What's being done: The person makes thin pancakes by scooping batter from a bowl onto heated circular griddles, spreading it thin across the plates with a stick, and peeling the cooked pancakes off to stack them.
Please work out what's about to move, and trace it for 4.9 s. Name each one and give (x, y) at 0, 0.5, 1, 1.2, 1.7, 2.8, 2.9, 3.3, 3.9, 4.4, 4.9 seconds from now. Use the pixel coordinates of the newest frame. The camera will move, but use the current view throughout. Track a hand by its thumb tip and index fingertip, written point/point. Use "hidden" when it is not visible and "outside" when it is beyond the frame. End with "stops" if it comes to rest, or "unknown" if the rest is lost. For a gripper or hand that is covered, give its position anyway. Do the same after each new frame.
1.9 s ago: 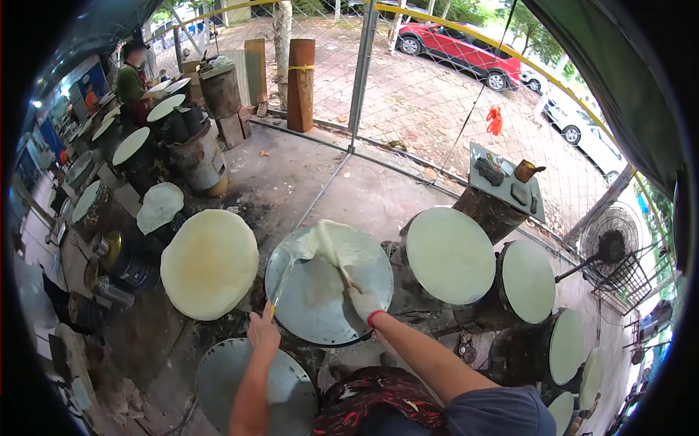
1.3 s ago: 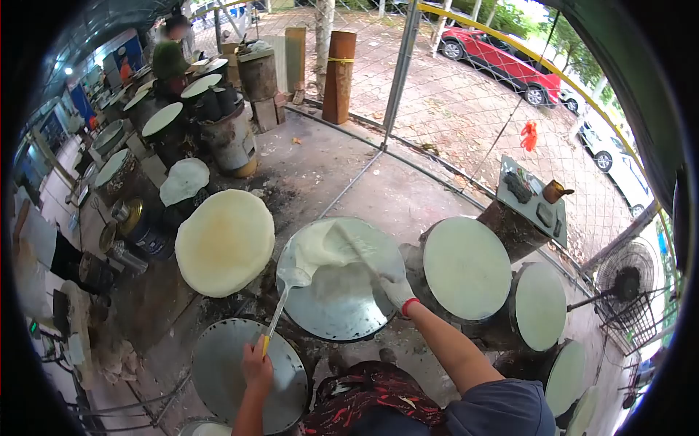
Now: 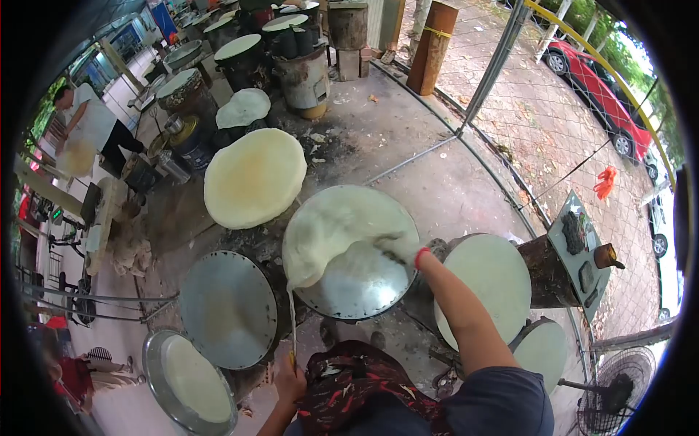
metal ladle with yellow handle: (293, 316) (312, 333) (279, 341) (236, 339) (164, 358) (276, 386) (281, 384) (277, 369) (294, 357) (315, 361) (330, 326)
long wooden spreading stick: (371, 244) (366, 280) (381, 323) (296, 335) (324, 327) (394, 310) (371, 336) (404, 285) (400, 304) (390, 280) (366, 323)
left hand: (297, 366)/(289, 354) (313, 386)/(307, 375) (271, 390)/(267, 379) (237, 389)/(237, 379) (179, 395)/(180, 383) (285, 429)/(291, 418) (290, 428)/(294, 415) (281, 411)/(284, 400) (287, 391)/(292, 385) (310, 388)/(313, 386) (341, 357)/(337, 356)
right hand: (380, 249)/(379, 254) (391, 281)/(387, 280) (373, 349)/(372, 337) (303, 346)/(302, 336) (314, 332)/(319, 327) (395, 335)/(395, 332) (388, 351)/(388, 345) (401, 309)/(405, 297) (399, 314)/(401, 305) (403, 298)/(401, 289) (376, 346)/(373, 337)

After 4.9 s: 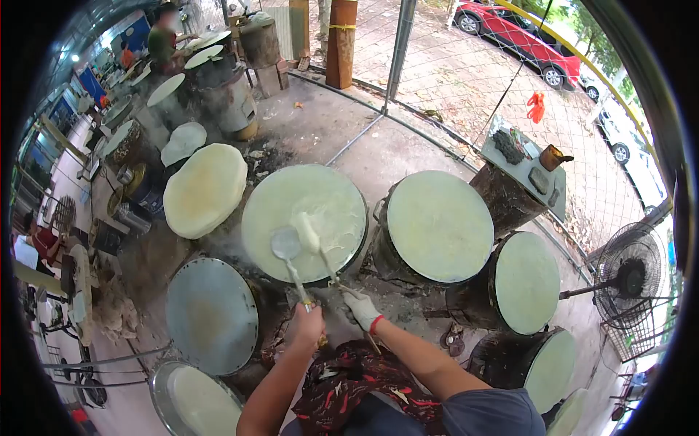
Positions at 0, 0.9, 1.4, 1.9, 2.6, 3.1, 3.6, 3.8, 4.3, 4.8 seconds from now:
metal ladle with yellow handle: (296, 278) (194, 326) (185, 307) (165, 318) (163, 358) (155, 378) (172, 409) (180, 417) (189, 420) (206, 429)
long wooden spreading stick: (332, 275) (290, 285) (228, 310) (203, 310) (197, 313) (192, 312) (193, 333) (186, 321) (205, 332) (212, 335)
left hand: (316, 306)/(313, 307) (227, 365)/(226, 360) (197, 341)/(191, 334) (178, 354)/(166, 337) (171, 395)/(162, 378) (178, 402)/(170, 394) (198, 421)/(195, 416) (204, 426)/(202, 422) (214, 431)/(211, 427) outside/(229, 434)
right hand: (350, 293)/(345, 287) (306, 301)/(301, 291) (241, 328)/(244, 318) (211, 326)/(217, 322) (207, 325)/(210, 320) (208, 320)/(211, 316) (202, 324)/(205, 322) (201, 315)/(205, 313) (213, 321)/(218, 321) (222, 318)/(225, 318)

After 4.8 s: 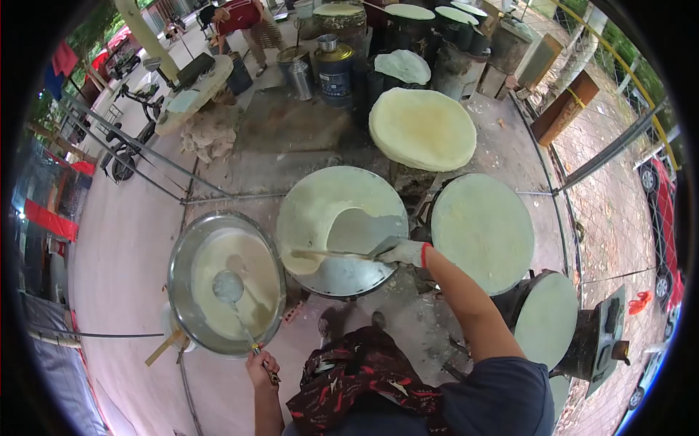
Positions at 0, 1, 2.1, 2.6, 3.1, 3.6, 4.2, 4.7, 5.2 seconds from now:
metal ladle with yellow handle: (241, 322) (190, 336) (263, 349) (292, 335) (274, 324) (287, 321) (310, 340) (318, 294) (280, 315)
long wooden spreading stick: (349, 256) (277, 295) (369, 309) (397, 282) (401, 276) (395, 258) (380, 256) (356, 299) (348, 300)
left hand: (262, 354)/(260, 343) (191, 364)/(195, 361) (268, 387)/(273, 383) (292, 380)/(297, 374) (270, 366)/(275, 361) (285, 357)/(288, 353) (312, 367)/(313, 369) (328, 329)/(325, 328) (278, 344)/(273, 352)
right hand: (380, 255)/(377, 254) (274, 314)/(283, 309) (380, 333)/(380, 325) (404, 308)/(406, 298) (390, 291)/(395, 281) (399, 280)/(401, 270) (393, 270)/(391, 262) (368, 316)/(366, 308) (368, 321)/(371, 310)

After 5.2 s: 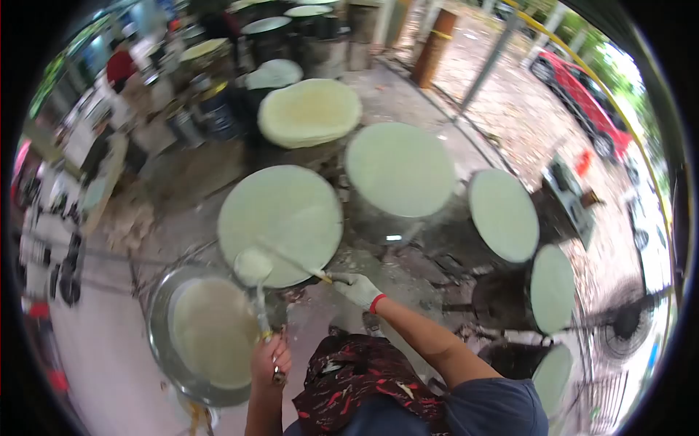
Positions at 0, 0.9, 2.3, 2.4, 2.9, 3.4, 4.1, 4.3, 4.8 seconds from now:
metal ladle with yellow handle: (261, 305) (416, 321) (547, 380) (548, 381) (539, 413) (534, 415) (541, 399) (545, 406) (549, 411)
long wooden spreading stick: (315, 272) (457, 342) (548, 422) (549, 426) outside outside outside hidden outside
thin round pancake: (553, 378) (553, 378) (564, 394) (567, 400) outside outside outside outside outside
left hand: (275, 336)/(275, 345) (405, 363)/(401, 358) (537, 391)/(536, 391) (538, 389)/(537, 390) (535, 410)/(535, 411) (530, 410)/(528, 414) (533, 402)/(533, 404) (537, 412)/(537, 414) (538, 420)/(538, 423)
right hand: (342, 279)/(340, 271) (459, 369)/(455, 358) (558, 416)/(554, 416) (561, 421)/(558, 420) outside outside outside unknown

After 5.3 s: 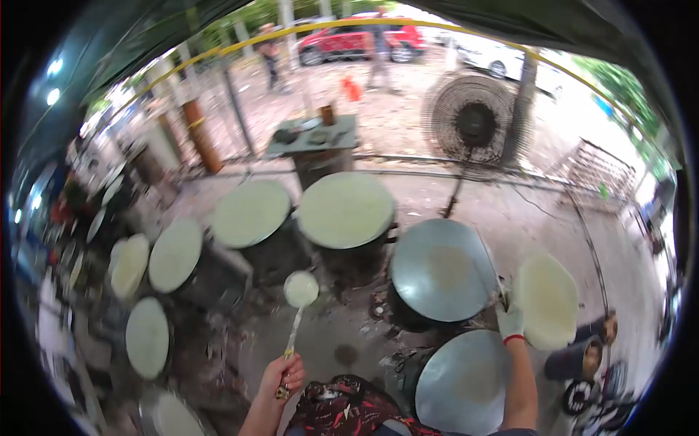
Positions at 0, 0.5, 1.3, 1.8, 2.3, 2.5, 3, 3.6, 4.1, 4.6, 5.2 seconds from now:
metal ladle with yellow handle: (295, 325) (167, 417) outside hidden (140, 413) (186, 413) outside (492, 394) (491, 362) (469, 348) (464, 332)
long wooden spreading stick: (500, 289) (209, 366) (179, 427) (96, 410) (157, 395) (256, 419) outside outside (483, 412) (477, 414) (478, 404)
left hand: (289, 356)/(295, 358) (182, 432)/(185, 433) outside outside (150, 432)/(149, 433) (188, 430)/(185, 432) outside (456, 399)/(463, 393) (455, 362)/(465, 357) (429, 340)/(445, 336) (431, 360)/(433, 356)
right hand: (498, 307)/(505, 294) (224, 380)/(222, 376) (178, 424)/(184, 423) (99, 412)/(101, 413) (168, 407)/(165, 397) outside/(269, 426) outside outside (462, 426)/(464, 422) (468, 418)/(471, 415) (474, 416)/(473, 411)

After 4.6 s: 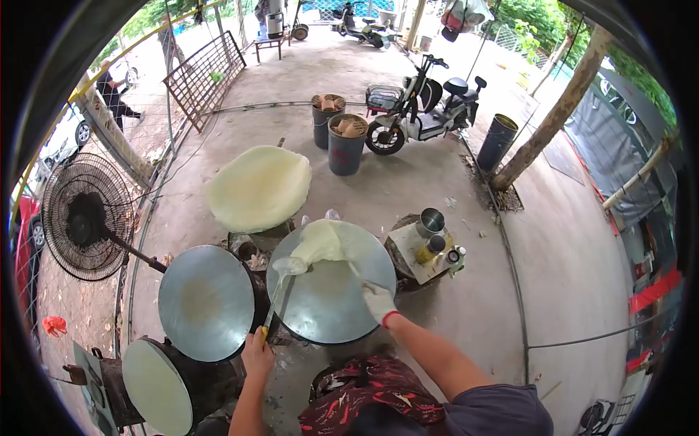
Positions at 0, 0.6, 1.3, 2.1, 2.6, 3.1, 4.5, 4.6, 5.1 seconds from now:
metal ladle with yellow handle: (276, 300) (254, 313) (277, 346) (337, 366) (343, 361) (272, 405) (368, 407) (379, 398) (373, 384)
long wooden spreading stick: (360, 278) (346, 282) (341, 284) (359, 276) (374, 293) (323, 362) (408, 336) (409, 311) (407, 280)
left hand: (265, 344)/(261, 328) (282, 351)/(278, 347) (311, 371)/(308, 368) (371, 400)/(360, 398) (372, 399)/(362, 395) outside (397, 434)/(396, 426) (408, 425)/(406, 418) (402, 417)/(400, 409)
right hand: (364, 288)/(361, 283) (360, 286)/(355, 285) (354, 276)/(349, 279) (369, 278)/(364, 281) (388, 289)/(381, 290) (337, 370)/(331, 364) (419, 339)/(414, 336) (419, 319)/(416, 318) (418, 291)/(413, 284)

